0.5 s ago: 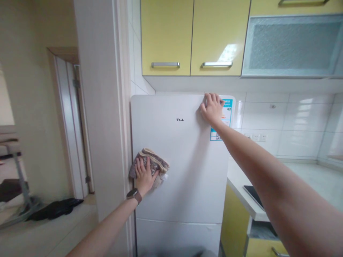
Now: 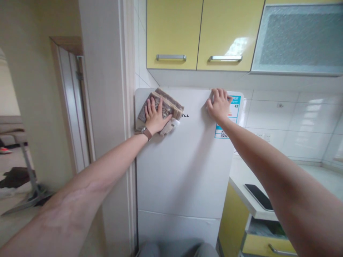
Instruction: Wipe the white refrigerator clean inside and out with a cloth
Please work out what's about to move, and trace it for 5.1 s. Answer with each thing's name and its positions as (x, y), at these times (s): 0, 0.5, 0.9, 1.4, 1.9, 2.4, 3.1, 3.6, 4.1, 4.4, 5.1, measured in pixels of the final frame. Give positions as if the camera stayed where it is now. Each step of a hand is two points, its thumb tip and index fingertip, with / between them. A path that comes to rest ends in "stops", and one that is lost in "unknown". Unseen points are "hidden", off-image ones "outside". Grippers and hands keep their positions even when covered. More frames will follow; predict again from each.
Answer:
brown patterned cloth: (162, 111) (172, 132) (177, 156) (185, 105) (190, 164) (198, 137) (201, 125) (200, 125) (201, 127) (210, 110) (212, 188)
left hand: (171, 117)/(160, 99) (181, 141)/(174, 125) (183, 163)/(180, 147) (195, 115)/(189, 95) (197, 174)/(202, 159) (205, 147)/(210, 132) (208, 135)/(209, 117) (202, 133)/(208, 115) (172, 94)/(173, 89) (170, 96)/(167, 90) (175, 97)/(170, 88)
right hand: (210, 98)/(210, 91) (209, 98)/(210, 91) (209, 99)/(210, 90) (210, 95)/(210, 90) (209, 95)/(209, 91) (209, 96)/(210, 90) (206, 107)/(209, 90) (207, 122)/(203, 118) (190, 136)/(192, 119) (202, 116)/(206, 101) (209, 194)/(203, 186)

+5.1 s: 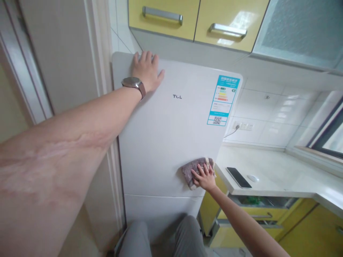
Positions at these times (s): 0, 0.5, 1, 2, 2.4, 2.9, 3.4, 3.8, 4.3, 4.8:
brown patterned cloth: (198, 172) (215, 109) (194, 173) (178, 130) (175, 185) (175, 107) (175, 104) (168, 107) (140, 174) (140, 114)
left hand: (167, 71)/(160, 58) (163, 75)/(155, 57) (164, 74)/(157, 59) (167, 71)/(158, 58) (170, 72)/(160, 58) (168, 75)/(166, 61) (183, 109)/(179, 87) (175, 113)/(169, 89) (146, 174)/(135, 163) (150, 118)/(137, 99)
right hand: (195, 178)/(190, 171) (207, 117)/(210, 104) (191, 176)/(189, 168) (173, 139)/(168, 128) (174, 189)/(168, 190) (175, 113)/(168, 102) (201, 83)/(198, 73) (203, 73)/(205, 72) (205, 73)/(206, 72) (205, 73)/(203, 71)

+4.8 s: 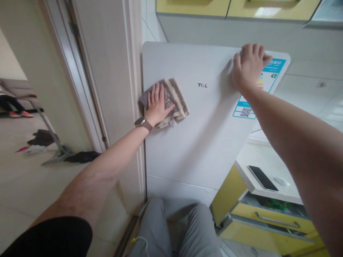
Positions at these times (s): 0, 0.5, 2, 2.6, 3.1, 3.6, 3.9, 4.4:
brown patterned cloth: (165, 103) (159, 153) (180, 160) (202, 172) (214, 178) (224, 127) (204, 101) (194, 76)
left hand: (173, 107)/(162, 88) (166, 155)/(157, 144) (183, 163)/(188, 154) (206, 177)/(212, 169) (218, 183)/(229, 176) (231, 133)/(244, 119) (214, 103)/(220, 83) (203, 77)/(203, 51)
right hand: (238, 55)/(236, 53) (237, 56)/(237, 53) (235, 58)/(238, 54) (237, 55)/(239, 52) (237, 56)/(239, 52) (232, 58)/(239, 51) (230, 60)/(235, 52) (232, 61)/(238, 51)

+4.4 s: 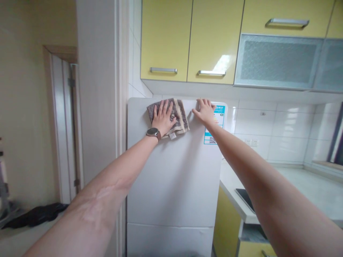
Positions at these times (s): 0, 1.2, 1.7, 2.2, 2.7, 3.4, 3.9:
brown patterned cloth: (168, 118) (159, 211) (155, 172) (146, 121) (143, 111) (139, 152) (142, 187)
left hand: (175, 118)/(172, 102) (164, 214)/(167, 202) (161, 169)/(164, 159) (153, 118)/(154, 106) (151, 111)/(149, 99) (146, 154)/(144, 143) (147, 190)/(149, 179)

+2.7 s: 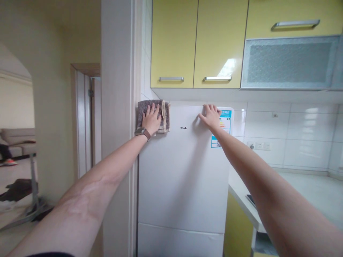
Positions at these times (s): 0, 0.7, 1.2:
brown patterned cloth: (153, 117) (150, 155) (152, 188)
left hand: (161, 117)/(159, 106) (156, 157)/(154, 147) (157, 191)/(158, 181)

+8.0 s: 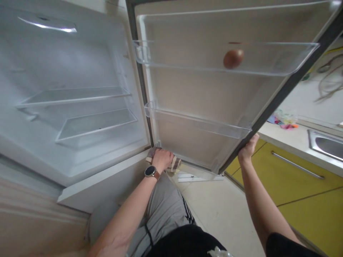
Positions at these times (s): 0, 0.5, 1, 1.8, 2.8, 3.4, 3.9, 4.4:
brown patterned cloth: (163, 160) (166, 160) (187, 166) (180, 168) (137, 148) (151, 154) (158, 164) hidden
white refrigerator door: (212, 86) (210, 90) (205, 88) (205, 93) (209, 92) stops
left hand: (172, 153)/(169, 158) (173, 154)/(172, 158) (200, 172)/(195, 166) (186, 181)/(189, 166) (141, 158)/(139, 157) (153, 163)/(153, 155) (164, 171)/(165, 167) unknown
right hand: (255, 136)/(248, 132) (224, 127)/(226, 125) (221, 127)/(225, 127) (218, 132)/(221, 130) stops

